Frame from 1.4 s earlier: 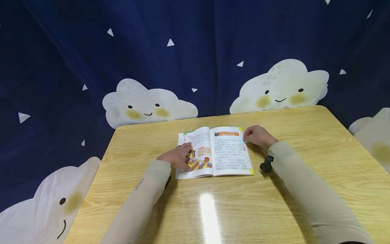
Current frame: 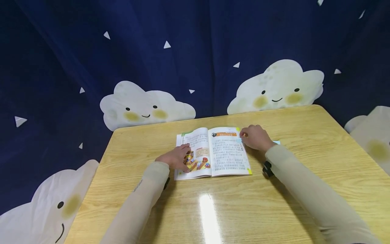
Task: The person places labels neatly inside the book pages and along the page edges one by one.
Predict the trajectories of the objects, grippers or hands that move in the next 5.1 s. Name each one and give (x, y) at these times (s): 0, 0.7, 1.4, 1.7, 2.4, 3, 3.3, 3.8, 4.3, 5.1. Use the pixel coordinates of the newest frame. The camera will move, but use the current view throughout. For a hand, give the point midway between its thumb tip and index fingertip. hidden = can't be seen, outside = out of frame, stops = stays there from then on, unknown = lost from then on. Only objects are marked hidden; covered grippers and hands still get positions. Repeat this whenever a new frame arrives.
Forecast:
right hand: (243, 138) (241, 142) (242, 144) (243, 144) (264, 129) (276, 133) (278, 133) (276, 135) (271, 140) (271, 143)

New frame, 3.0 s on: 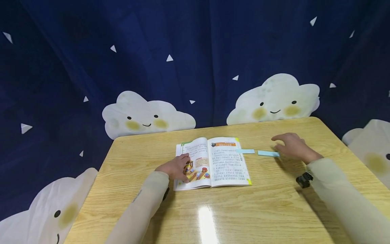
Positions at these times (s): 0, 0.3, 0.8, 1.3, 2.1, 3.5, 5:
right hand: (275, 143) (276, 143) (274, 145) (270, 149) (270, 153) (270, 152) (265, 153)

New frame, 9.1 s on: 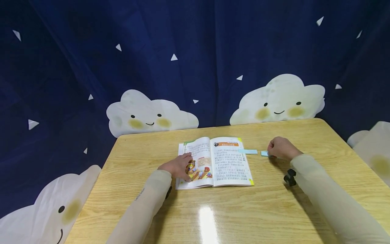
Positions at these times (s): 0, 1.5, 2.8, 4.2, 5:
light blue sticky label: (265, 154) (266, 153) (249, 161) (246, 159) (246, 160)
right hand: (272, 154) (272, 153) (253, 159) (247, 160) (248, 162)

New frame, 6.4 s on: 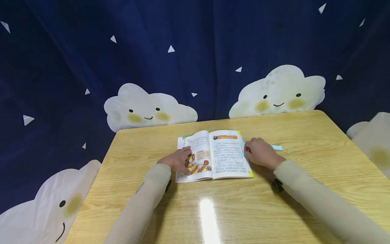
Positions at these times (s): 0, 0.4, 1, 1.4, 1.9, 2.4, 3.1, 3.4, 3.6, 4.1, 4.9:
right hand: (247, 154) (245, 157) (244, 157) (245, 157) (266, 142) (275, 142) (273, 145) stops

